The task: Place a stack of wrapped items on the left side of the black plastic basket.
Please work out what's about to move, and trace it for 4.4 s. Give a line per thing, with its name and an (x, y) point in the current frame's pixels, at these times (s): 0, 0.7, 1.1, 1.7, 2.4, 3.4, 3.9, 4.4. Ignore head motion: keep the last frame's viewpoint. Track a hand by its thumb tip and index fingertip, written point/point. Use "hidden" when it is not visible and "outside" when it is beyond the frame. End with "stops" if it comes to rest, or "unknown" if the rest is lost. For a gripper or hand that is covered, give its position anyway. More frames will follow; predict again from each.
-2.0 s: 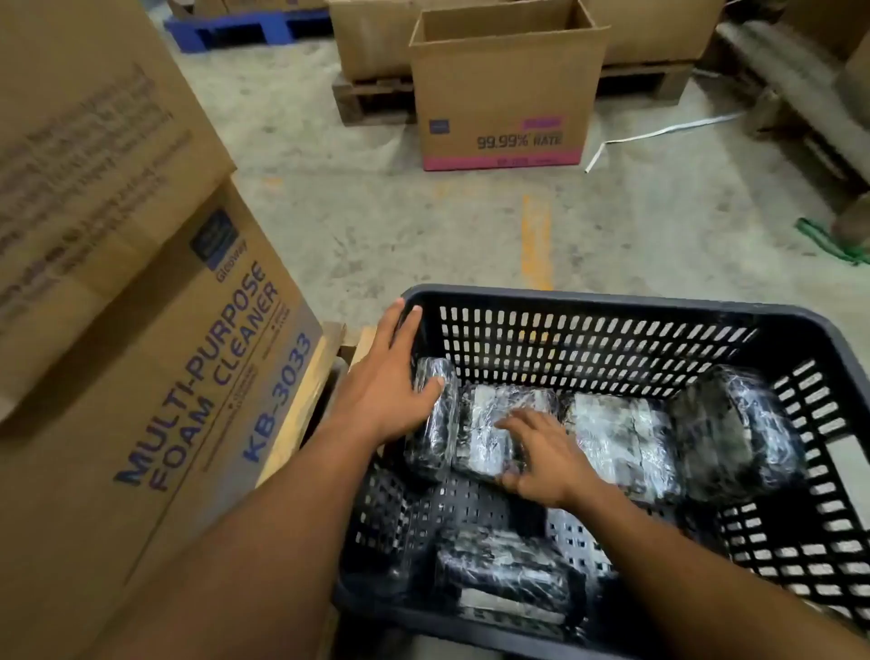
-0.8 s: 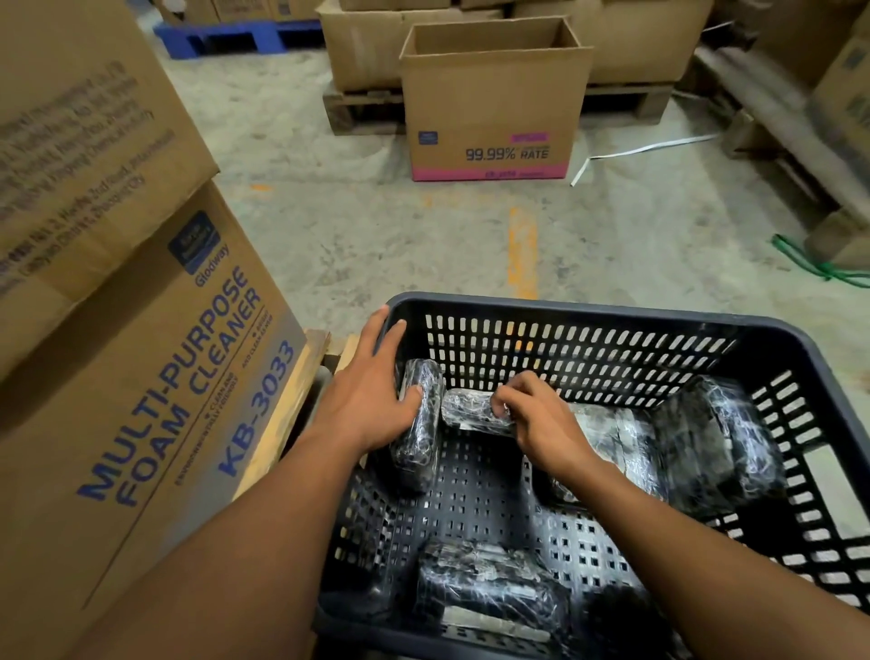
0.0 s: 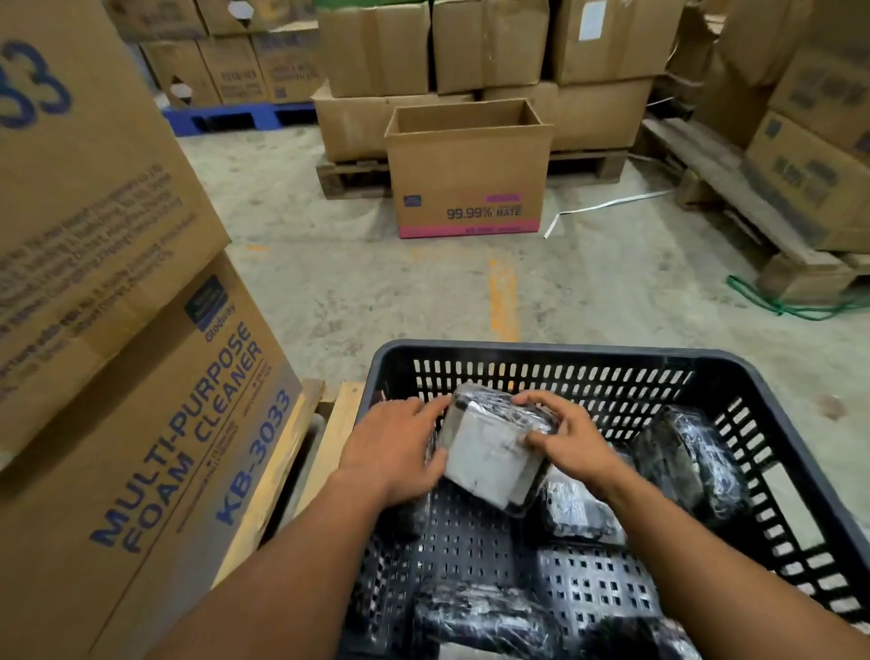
black plastic-wrapped parcel with white label: (495, 448) (508, 449) (480, 497) (489, 517) stops
black plastic-wrapped parcel with white label: (411, 514) (411, 514) (411, 514) (419, 473) (461, 436) (522, 418) (499, 429) (486, 444)
left hand: (448, 444)/(451, 385) (447, 412)/(431, 385) (417, 427)/(396, 366) (395, 413)/(393, 360) (423, 400)/(410, 365) (497, 422)/(468, 387) (453, 382)/(435, 355) (415, 366)/(398, 338)
right hand: (522, 439)/(508, 405) (530, 424)/(551, 380) (502, 482)/(519, 425) (394, 494)/(432, 433) (497, 421)/(494, 387) (533, 397)/(555, 375) (519, 422)/(527, 390) (499, 441)/(524, 390)

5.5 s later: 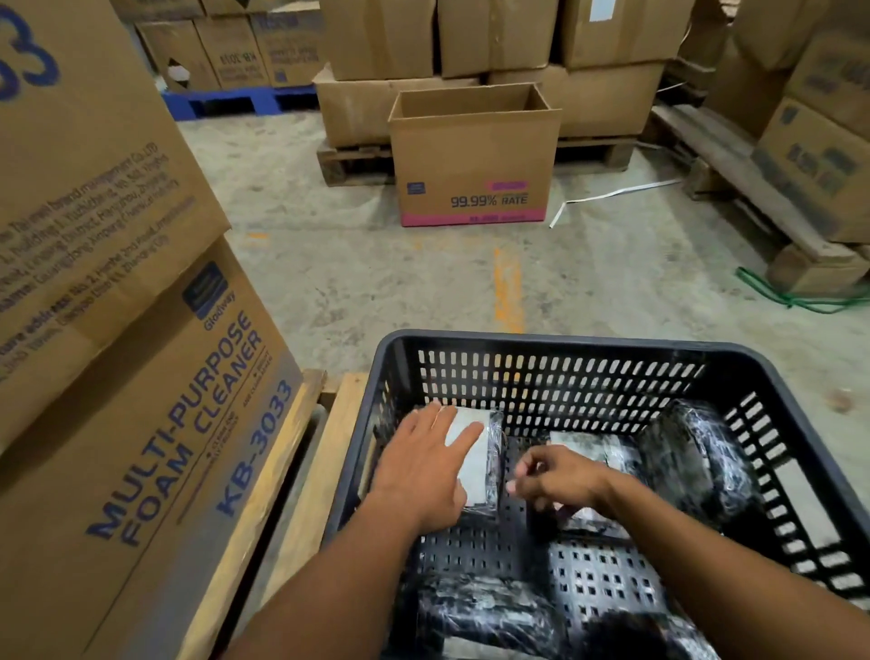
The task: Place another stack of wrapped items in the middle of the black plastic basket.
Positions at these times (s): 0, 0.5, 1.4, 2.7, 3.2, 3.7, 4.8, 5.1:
black plastic-wrapped parcel with white label: (488, 618) (506, 557) (551, 443) (458, 446) (449, 448) stops
black plastic-wrapped parcel with white label: (595, 476) (595, 476) (595, 476) (596, 479) (605, 465) (644, 440) (623, 474) (615, 457)
left hand: (455, 479)/(476, 414) (429, 499)/(472, 453) (514, 405)/(482, 387) (479, 440)/(462, 388) (482, 451)/(460, 399) (572, 425)/(517, 380) (531, 388)/(510, 366) (491, 457)/(464, 406)
right hand: (508, 491)/(516, 480) (521, 544)/(497, 516) (560, 401)/(560, 364) (534, 459)/(543, 424) (542, 500)/(548, 467) (620, 425)/(645, 408) (596, 459)/(595, 432) (598, 461)/(621, 427)

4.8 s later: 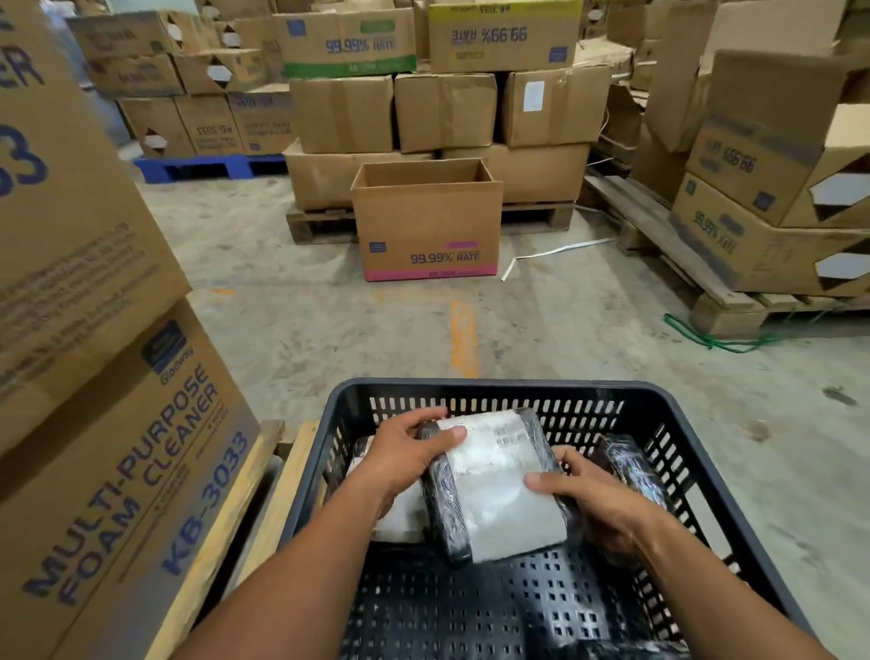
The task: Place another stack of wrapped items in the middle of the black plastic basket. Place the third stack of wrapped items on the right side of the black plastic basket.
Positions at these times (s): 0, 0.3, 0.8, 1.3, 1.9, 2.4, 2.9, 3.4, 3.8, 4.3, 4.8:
black plastic-wrapped parcel with white label: (495, 484) (521, 484) (508, 494) (520, 556) (520, 556) (520, 556) (520, 556) hidden hidden hidden hidden
black plastic-wrapped parcel with white label: (629, 475) (629, 475) (629, 475) (612, 477) (527, 477) (489, 465) (481, 475) (494, 496) (499, 503) (529, 564) (529, 564)
black plastic-wrapped parcel with white label: (618, 652) (618, 652) (618, 652) (618, 652) (618, 652) (618, 652) (618, 652) (618, 652) (618, 652) (618, 652) (630, 632)
left hand: (465, 427)/(450, 409) (438, 497)/(415, 449) (439, 495)/(414, 447) (441, 523)/(419, 457) (491, 522)/(485, 444) (465, 449)/(429, 417) (440, 429)/(419, 407) (438, 513)/(417, 453) (439, 513)/(417, 453) (440, 524)/(417, 461) (449, 520)/(434, 457)
right hand: (524, 490)/(531, 467) (538, 496)/(558, 462) (535, 487)/(538, 463) (610, 504)/(588, 448) (543, 436)/(537, 452) (520, 414)/(530, 429) (497, 483)/(519, 402) (501, 507)/(540, 454) (513, 524)/(540, 469) outside/(585, 637) (599, 594)/(575, 555)

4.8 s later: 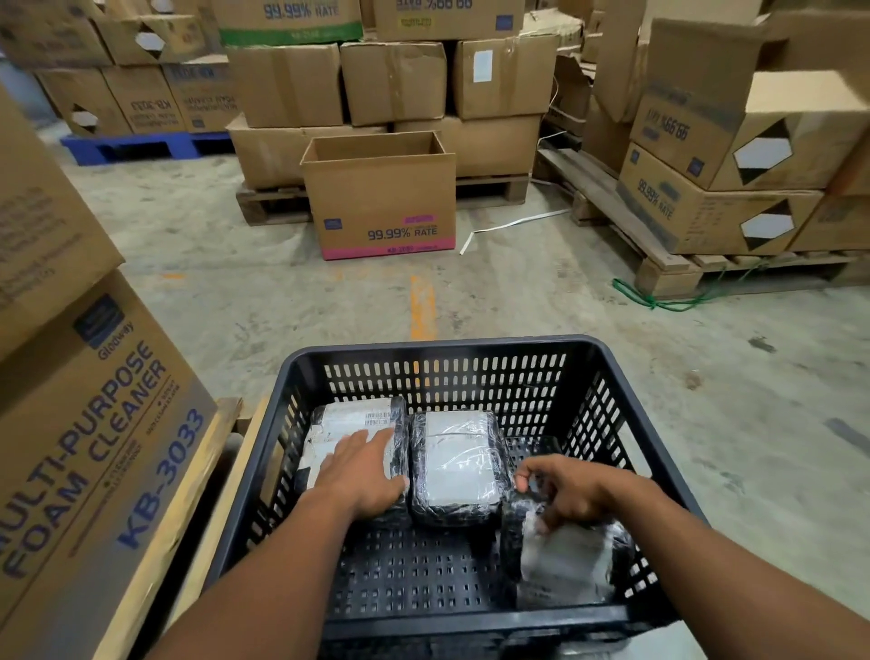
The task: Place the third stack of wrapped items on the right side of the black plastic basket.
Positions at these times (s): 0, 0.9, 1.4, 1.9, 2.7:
black plastic-wrapped parcel with white label: (564, 550) (451, 406) (451, 414) (481, 434) (437, 432)
left hand: (404, 474)/(389, 419) (431, 399)/(413, 384) (421, 391)/(403, 376) (387, 469)/(354, 421) (385, 459)/(365, 412)
right hand: (542, 525)/(521, 494) (482, 388)/(493, 375) (467, 398)/(475, 380) (500, 422)/(527, 402) (444, 433)/(456, 400)

